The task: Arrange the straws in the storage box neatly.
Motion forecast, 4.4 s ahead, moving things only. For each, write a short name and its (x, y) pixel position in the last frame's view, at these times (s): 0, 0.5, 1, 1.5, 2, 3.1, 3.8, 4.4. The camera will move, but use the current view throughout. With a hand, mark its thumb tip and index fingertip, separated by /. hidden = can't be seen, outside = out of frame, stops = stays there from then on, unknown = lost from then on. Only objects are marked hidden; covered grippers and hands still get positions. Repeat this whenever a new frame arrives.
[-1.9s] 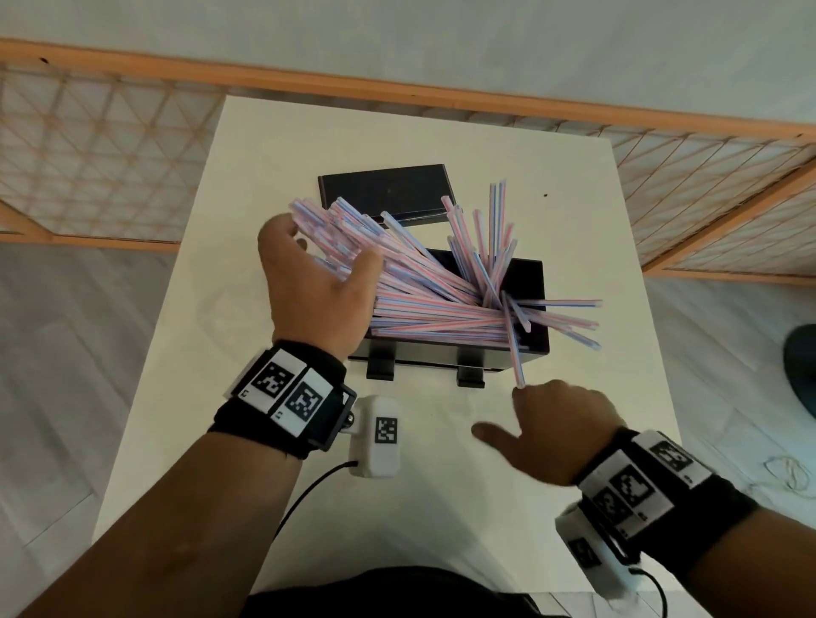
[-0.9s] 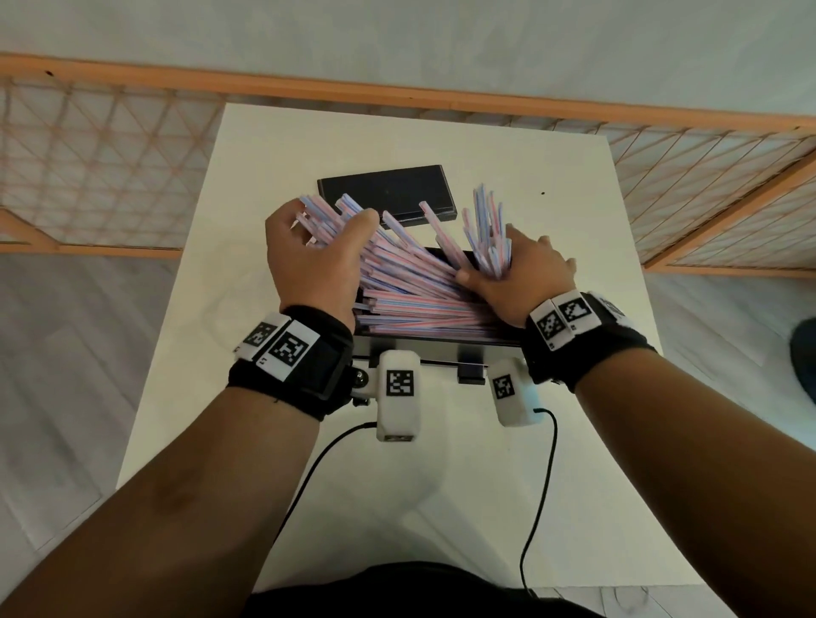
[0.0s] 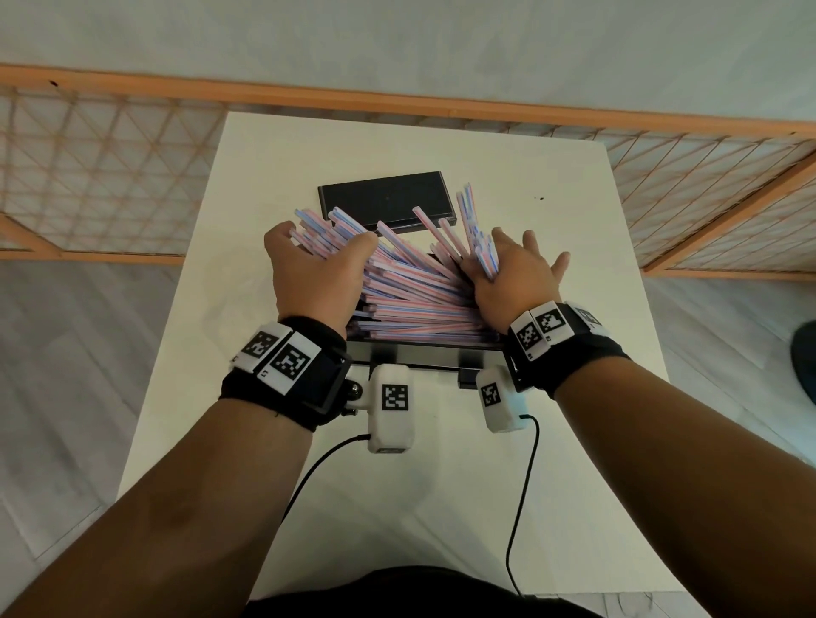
bunch of pink and blue striped straws: (408, 276) (394, 273) (401, 283) (384, 277) (388, 275) (400, 263) (405, 276) (403, 269)
left hand: (369, 234)/(316, 226) (333, 224)/(276, 203) (412, 224)/(419, 213) (281, 232)/(267, 251) (371, 244)/(379, 252) (372, 243)/(351, 246) (375, 262)/(354, 272) (377, 267)/(354, 274)
right hand: (472, 261)/(476, 257) (442, 298)/(433, 275) (397, 309)/(397, 298) (400, 347)/(434, 310) (398, 333)/(417, 326) (376, 327)/(427, 322) (411, 352)/(448, 341) (378, 339)/(386, 312)

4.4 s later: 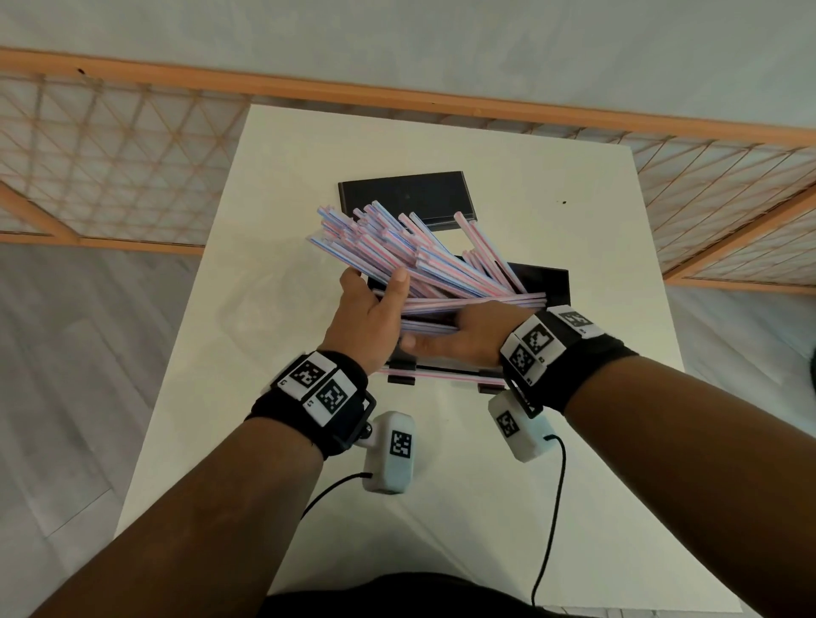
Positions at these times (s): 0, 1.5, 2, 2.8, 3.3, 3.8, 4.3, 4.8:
bunch of pink and blue striped straws: (425, 270) (424, 264) (438, 288) (434, 287) (426, 280) (422, 281) stops
left hand: (400, 268)/(375, 273) (398, 268)/(370, 272) (414, 283)/(377, 267) (384, 253)/(364, 256) (408, 267)/(375, 258) (409, 273)/(384, 252) (426, 302)/(393, 278) (417, 292)/(388, 273)
right hand: (398, 340)/(405, 313) (402, 310)/(421, 316) (443, 405)/(453, 395) (498, 399)/(494, 404) (461, 328)/(490, 313) (459, 332)/(490, 318) (475, 301)/(501, 288) (463, 271)/(460, 259)

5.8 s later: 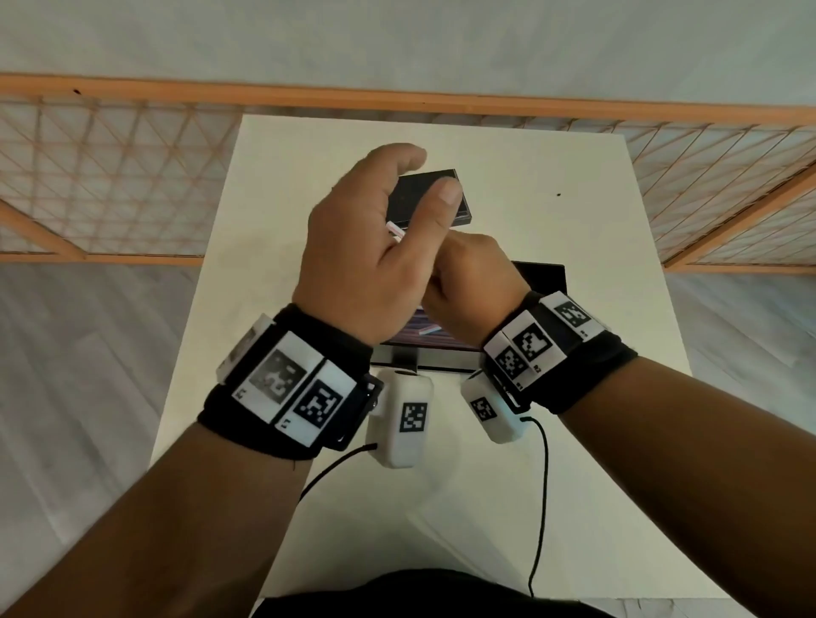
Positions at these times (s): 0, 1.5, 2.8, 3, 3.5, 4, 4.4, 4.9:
bunch of pink and blue striped straws: (418, 321) (414, 288) (413, 287) (411, 287) (414, 285) (410, 286) (410, 289) (424, 294)
left hand: (436, 179)/(421, 153) (359, 239)/(285, 219) (368, 208)/(349, 218) (338, 210)/(343, 227) (403, 227)/(386, 232) (393, 223)/(396, 241) (373, 199)/(342, 209) (369, 221)/(371, 243)
right hand: (408, 258)/(410, 264) (454, 325)/(488, 311) (435, 317)/(473, 279) (441, 322)/(484, 286) (411, 320)/(438, 279) (399, 317)/(414, 258) (400, 325)/(436, 264) (424, 329)/(464, 290)

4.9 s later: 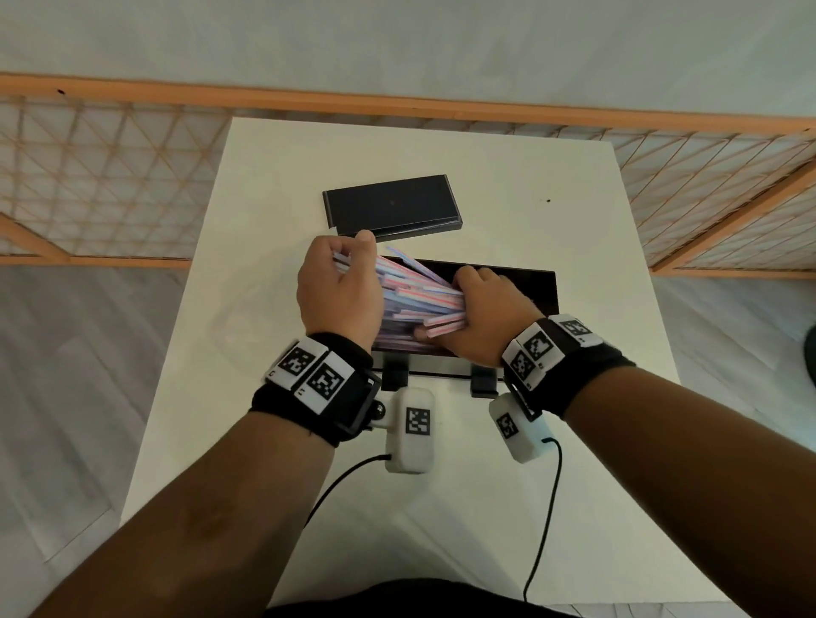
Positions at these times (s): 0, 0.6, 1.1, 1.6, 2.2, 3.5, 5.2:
bunch of pink and blue striped straws: (414, 301) (416, 295) (424, 308) (433, 310) (423, 311) (424, 318) (432, 320)
left hand: (359, 228)/(361, 250) (373, 210)/(371, 233) (393, 222)/(382, 228) (423, 252)/(421, 255) (401, 244)/(409, 244) (393, 286)/(399, 303) (391, 233)/(400, 250)
right hand: (414, 336)/(455, 296) (398, 326)/(434, 283) (407, 342)/(442, 290) (417, 342)/(432, 286) (419, 350)/(435, 292) (387, 346)/(427, 324) (412, 370)/(439, 318)

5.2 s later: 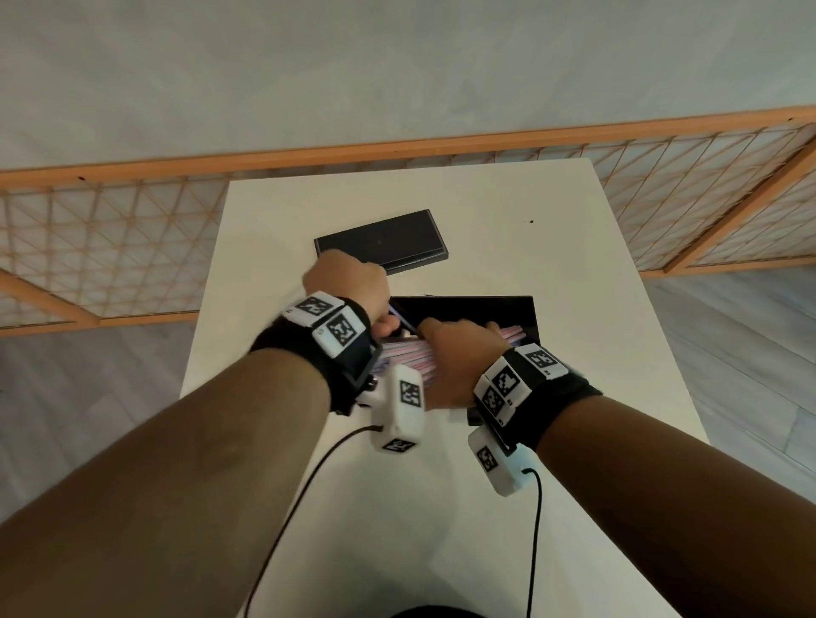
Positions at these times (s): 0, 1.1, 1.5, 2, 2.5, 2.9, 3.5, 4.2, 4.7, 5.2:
bunch of pink and blue striped straws: (413, 356) (396, 363) (416, 354) (429, 358) (424, 361) (414, 359) (412, 357) (430, 367) stops
left hand: (366, 278)/(375, 293) (347, 298)/(331, 294) (426, 413)/(416, 339) (392, 413)/(408, 361) (385, 423)/(395, 364) (384, 421)/(386, 356) (386, 311)/(375, 277) (406, 433)/(413, 357) (398, 410)/(404, 363) (405, 419)/(410, 360)
right hand: (397, 407)/(424, 351) (378, 411)/(412, 358) (387, 398)/(416, 356) (431, 406)/(451, 361) (409, 405)/(454, 366) (404, 399)/(446, 366) (393, 397)/(449, 369) (405, 414)/(436, 360) (433, 414)/(445, 368) (439, 415)/(441, 356)

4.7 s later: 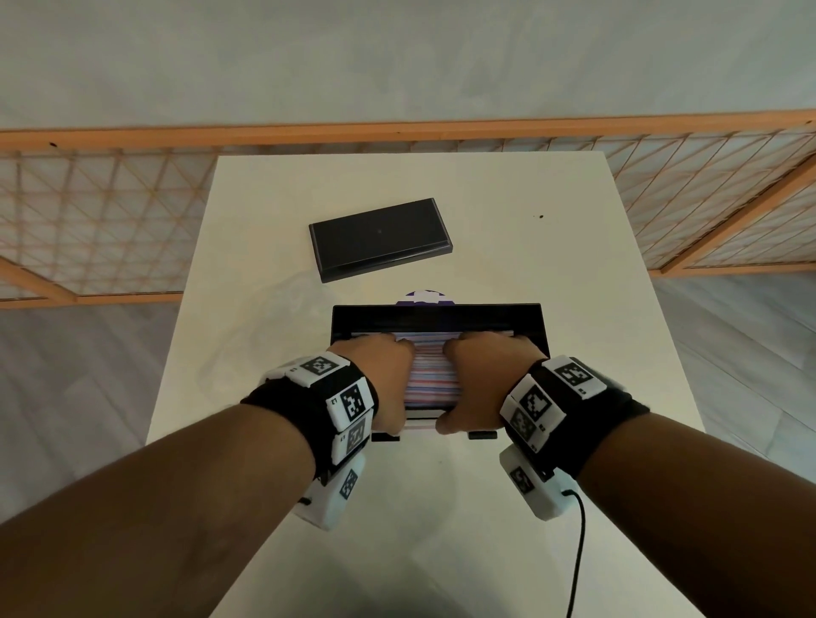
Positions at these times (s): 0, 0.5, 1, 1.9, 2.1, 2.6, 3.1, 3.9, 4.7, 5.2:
left hand: (397, 419)/(404, 366) (404, 429)/(411, 363) (405, 430)/(406, 370) (402, 425)/(406, 375) (397, 420)/(399, 389) (392, 424)/(388, 405) (394, 420)/(390, 402) (398, 417)/(399, 404) (402, 419)/(409, 391) (399, 421)/(401, 410)
right hand: (435, 425)/(448, 374) (441, 427)/(445, 360) (445, 428)/(450, 374) (453, 421)/(454, 380) (456, 413)/(451, 383) (455, 418)/(451, 380) (455, 417)/(456, 385) (458, 413)/(459, 391) (458, 414)/(452, 381) (457, 411)/(457, 394)

